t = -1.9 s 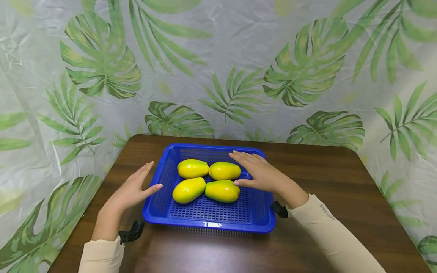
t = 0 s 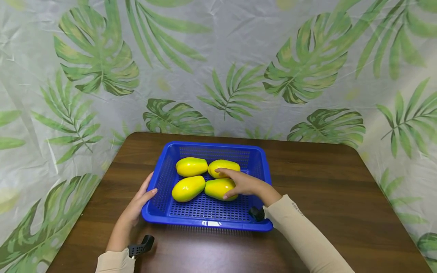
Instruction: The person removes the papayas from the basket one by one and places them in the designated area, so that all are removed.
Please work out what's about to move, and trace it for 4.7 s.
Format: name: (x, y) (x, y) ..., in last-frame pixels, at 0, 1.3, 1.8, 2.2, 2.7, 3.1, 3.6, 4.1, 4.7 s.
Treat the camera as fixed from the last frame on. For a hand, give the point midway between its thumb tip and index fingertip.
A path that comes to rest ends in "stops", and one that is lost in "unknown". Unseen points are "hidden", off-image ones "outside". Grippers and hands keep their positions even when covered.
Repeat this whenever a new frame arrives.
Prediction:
yellow-green papaya: (221, 189) (220, 185) (218, 180) (218, 174) (222, 165) (230, 157) (244, 149) (259, 147) (274, 151)
right hand: (222, 183) (223, 182) (221, 179) (222, 174) (226, 165) (234, 158) (250, 152) (266, 149) (279, 152)

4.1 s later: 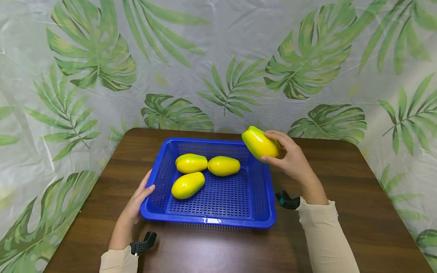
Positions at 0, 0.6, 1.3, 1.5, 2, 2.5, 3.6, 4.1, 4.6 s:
yellow-green papaya: (260, 144) (275, 149) (284, 158) (285, 161) (285, 168) (283, 172) stops
right hand: (266, 146) (279, 150) (289, 158) (289, 160) (289, 166) (288, 170) (290, 169) (291, 168) (293, 165)

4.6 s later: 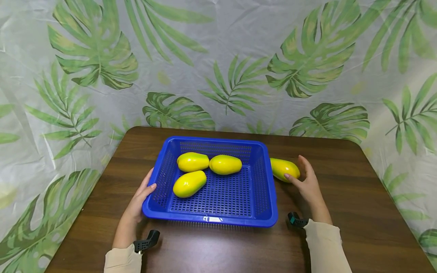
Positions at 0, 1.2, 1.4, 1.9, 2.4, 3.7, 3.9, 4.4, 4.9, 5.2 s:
right hand: (295, 165) (295, 151) (295, 149) (290, 144) (274, 142) (239, 143) (234, 144) (225, 149) (224, 153) (224, 158)

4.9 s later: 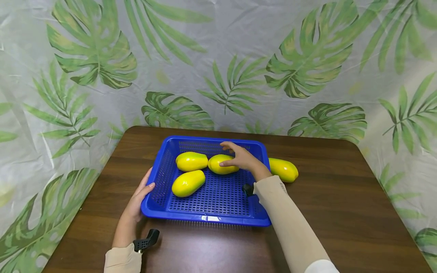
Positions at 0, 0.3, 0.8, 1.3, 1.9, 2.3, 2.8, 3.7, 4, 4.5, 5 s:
yellow-green papaya: (224, 164) (224, 164) (223, 166) (222, 166) (221, 164) (221, 161) (221, 157) (223, 153) (224, 151) (227, 146) (235, 141)
right hand: (223, 153) (222, 157) (222, 162) (222, 162) (220, 160) (220, 158) (221, 154) (225, 149) (225, 148) (229, 143) (238, 138)

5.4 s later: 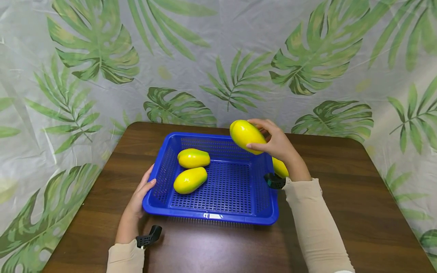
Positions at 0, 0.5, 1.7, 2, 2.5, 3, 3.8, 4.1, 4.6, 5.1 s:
yellow-green papaya: (248, 137) (259, 140) (297, 155) (304, 159) (311, 166) (312, 174) stops
right hand: (250, 133) (262, 136) (301, 149) (308, 154) (316, 160) (317, 167) (317, 168) (317, 167) (319, 164) (320, 157)

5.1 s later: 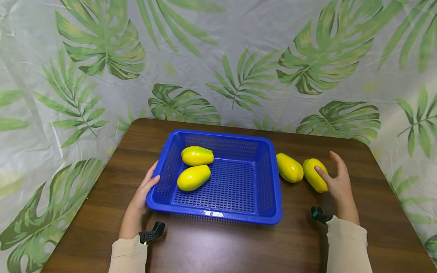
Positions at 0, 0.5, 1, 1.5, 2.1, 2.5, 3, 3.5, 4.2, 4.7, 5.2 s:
right hand: (326, 158) (325, 151) (321, 145) (311, 138) (284, 131) (266, 132) (243, 139) (225, 145) (209, 155) (204, 163) (201, 169)

